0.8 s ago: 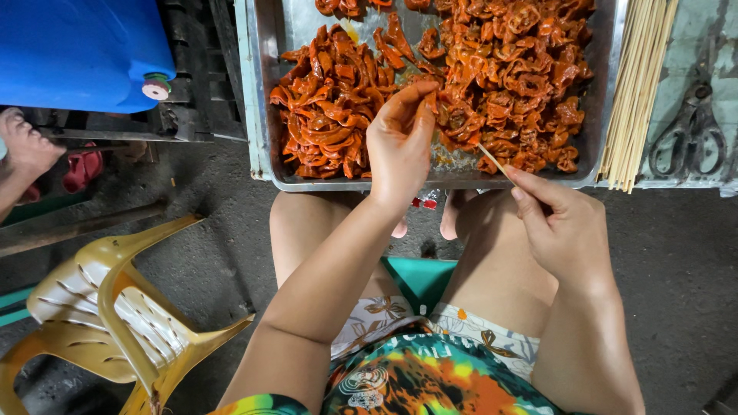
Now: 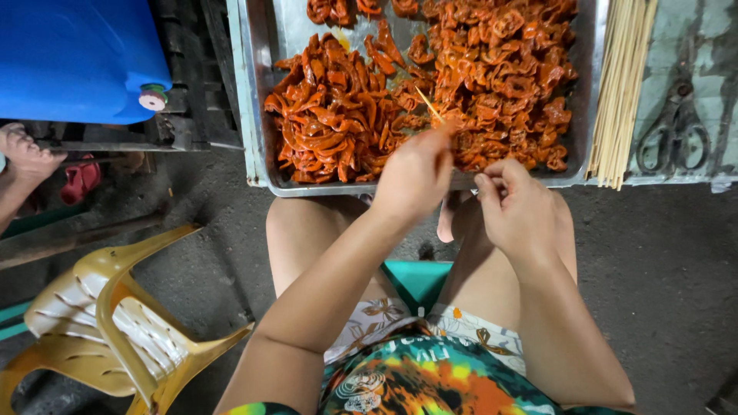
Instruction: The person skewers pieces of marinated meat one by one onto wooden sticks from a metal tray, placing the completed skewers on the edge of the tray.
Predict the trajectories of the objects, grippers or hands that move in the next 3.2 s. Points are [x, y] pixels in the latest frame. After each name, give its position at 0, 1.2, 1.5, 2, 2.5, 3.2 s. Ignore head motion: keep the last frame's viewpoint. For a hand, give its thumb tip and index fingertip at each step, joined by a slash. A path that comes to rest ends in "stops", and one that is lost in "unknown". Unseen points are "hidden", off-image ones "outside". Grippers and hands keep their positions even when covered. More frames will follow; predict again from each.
wooden skewer: [449, 129] [438, 112] [438, 112] [442, 109] [464, 106] [432, 134]
curled piece of marinated meat: [454, 124] [454, 137] [455, 132] [457, 132] [480, 134] [454, 155]
strip of marinated meat: hidden hidden hidden hidden [366, 73] [378, 85]
left hand: [447, 143]/[451, 112] [421, 130]/[426, 114] [452, 142]/[446, 148] [450, 146]/[448, 145] [385, 106]/[369, 95] [379, 97]/[379, 78]
right hand: [481, 177]/[486, 175] [471, 173]/[473, 172] [473, 171]/[478, 166] [478, 168]/[481, 165] [488, 165]/[491, 161] [477, 183]/[476, 172]

